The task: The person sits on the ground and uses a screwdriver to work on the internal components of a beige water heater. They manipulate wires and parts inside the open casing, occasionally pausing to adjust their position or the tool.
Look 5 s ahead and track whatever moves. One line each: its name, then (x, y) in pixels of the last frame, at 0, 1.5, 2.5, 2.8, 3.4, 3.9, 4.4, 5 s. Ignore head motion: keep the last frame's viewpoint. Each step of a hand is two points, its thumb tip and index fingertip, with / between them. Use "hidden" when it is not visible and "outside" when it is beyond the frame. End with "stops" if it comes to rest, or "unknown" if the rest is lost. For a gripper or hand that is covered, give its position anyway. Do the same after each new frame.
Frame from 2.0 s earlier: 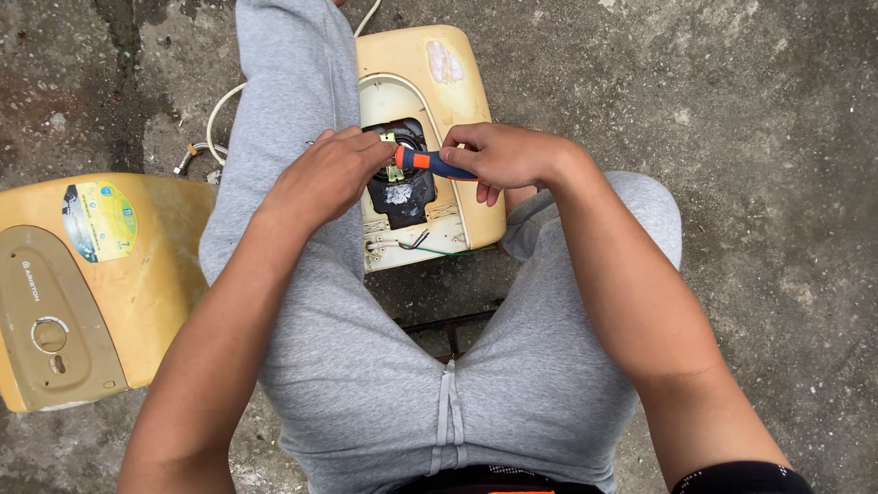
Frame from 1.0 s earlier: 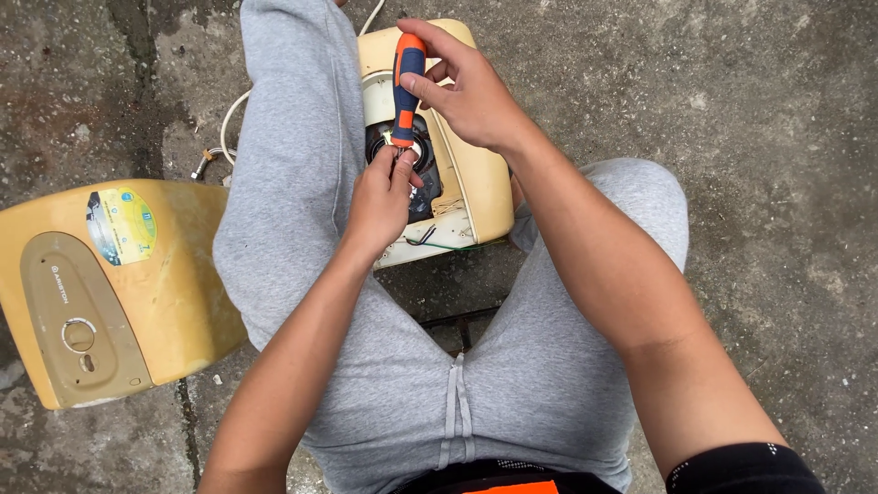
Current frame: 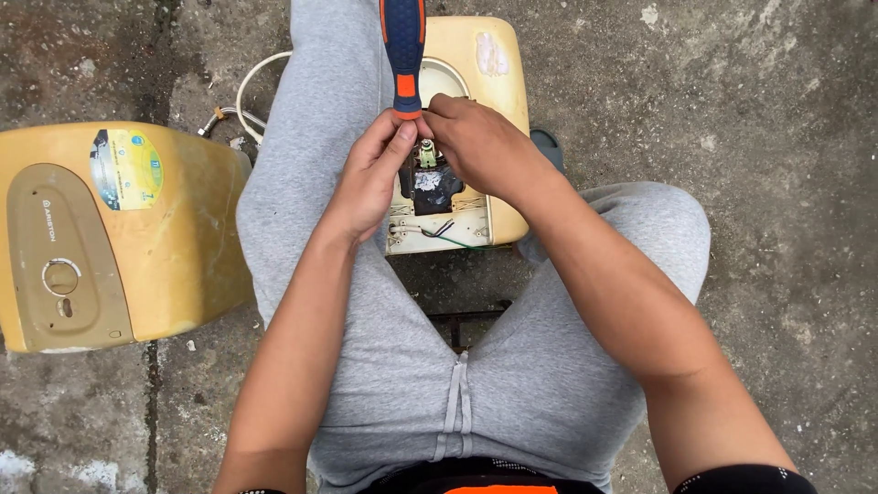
orange and blue screwdriver: (406, 82) (315, 43) (332, 45) stops
small metal socket wrench: hidden (451, 118) (443, 117) (451, 125) (460, 105) (452, 121) (459, 99) (449, 129)
left hand: (411, 127)/(430, 134) (334, 74)/(359, 74) (350, 77)/(373, 76) stops
right hand: (435, 133)/(431, 140) (437, 124)/(435, 128) (434, 122)/(431, 128) (445, 134)/(435, 136) (445, 114)/(437, 127) (444, 129)/(435, 136) (444, 110)/(437, 122) (438, 135)/(427, 136)

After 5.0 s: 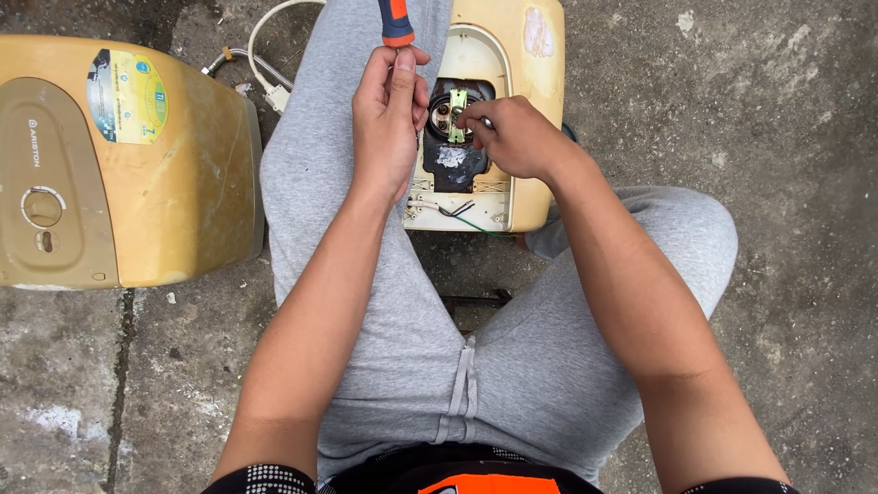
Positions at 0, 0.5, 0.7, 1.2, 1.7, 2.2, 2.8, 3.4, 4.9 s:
orange and blue screwdriver: (397, 26) (397, 30) (397, 31) (398, 34) (400, 36) (408, 38) (406, 41) (409, 41) (369, 27)
small metal socket wrench: (487, 122) (491, 96) (487, 99) (480, 113) (494, 95) (484, 101) (496, 100) (485, 109) (481, 115)
left hand: (408, 60)/(429, 62) (408, 63)/(430, 63) (410, 60)/(431, 61) (409, 63)/(429, 64) (412, 64)/(431, 64) (416, 65)/(437, 64) (414, 69)/(435, 67) (418, 68)/(439, 67) (386, 79)/(408, 81)
right hand: (476, 127)/(463, 127) (474, 105)/(465, 113) (467, 105)/(461, 117) (467, 121)/(459, 124) (479, 104)/(469, 114) (464, 105)/(460, 120) (478, 105)/(472, 112) (466, 115)/(463, 129) (467, 118)/(461, 125)

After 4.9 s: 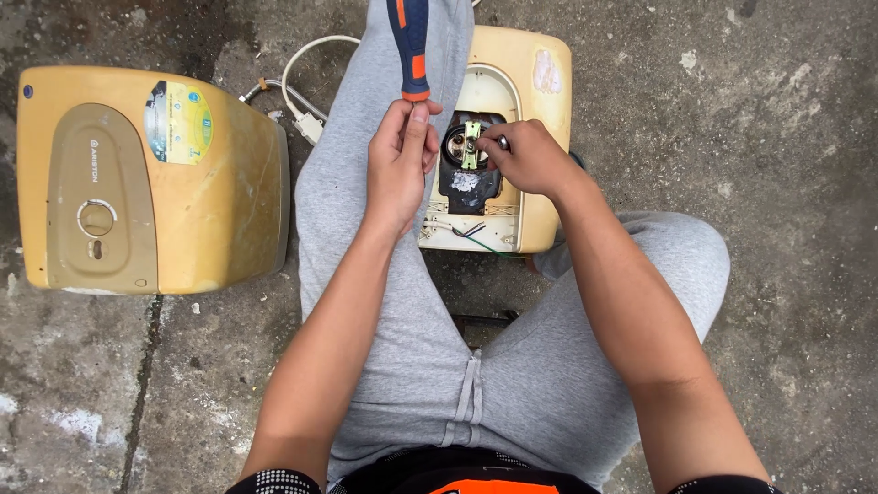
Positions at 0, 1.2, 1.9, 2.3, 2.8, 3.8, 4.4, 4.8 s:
orange and blue screwdriver: (414, 69) (190, 173) (157, 134) (136, 146) (134, 174) stops
small metal socket wrench: (501, 143) (510, 157) (532, 127) (511, 115) (496, 124) (494, 98) (478, 112) (475, 122)
left hand: (419, 109)/(439, 111) (228, 204)/(246, 199) (167, 180)/(160, 173) (169, 202)/(142, 183) (174, 149)/(148, 122) (388, 116)/(407, 96) (347, 92)/(353, 73) (315, 67)/(316, 52)
right hand: (488, 144)/(482, 151) (505, 155)/(503, 156) (513, 124)/(507, 131) (493, 118)/(492, 125) (486, 126)/(481, 136) (477, 106)/(486, 123) (475, 120)/(477, 143) (476, 127)/(482, 148)

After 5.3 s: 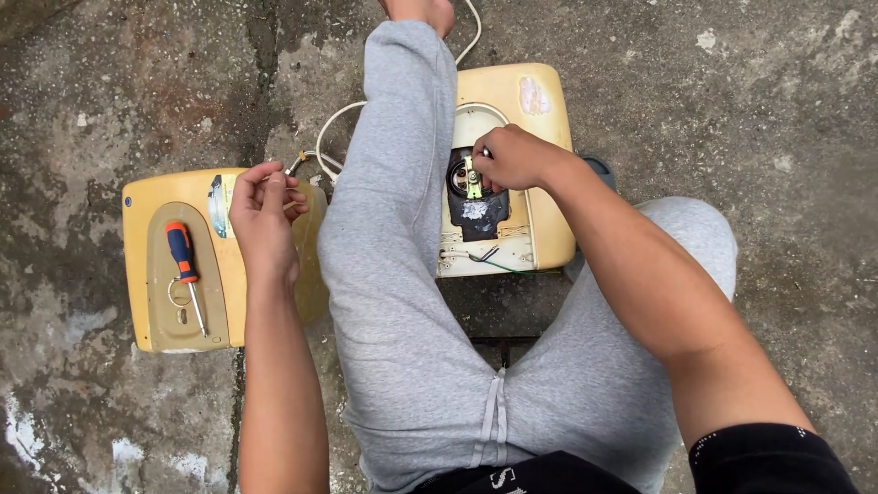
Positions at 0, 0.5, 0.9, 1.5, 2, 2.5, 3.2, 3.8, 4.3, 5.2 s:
left hand: (278, 178)/(278, 166) (317, 220)/(317, 203) (342, 230)/(340, 220) (324, 222)/(323, 229) (339, 234)/(342, 227) (342, 242)/(344, 237) (344, 243)/(339, 236) (344, 217)/(328, 199) (282, 192)/(282, 169) (399, 163)/(417, 155)

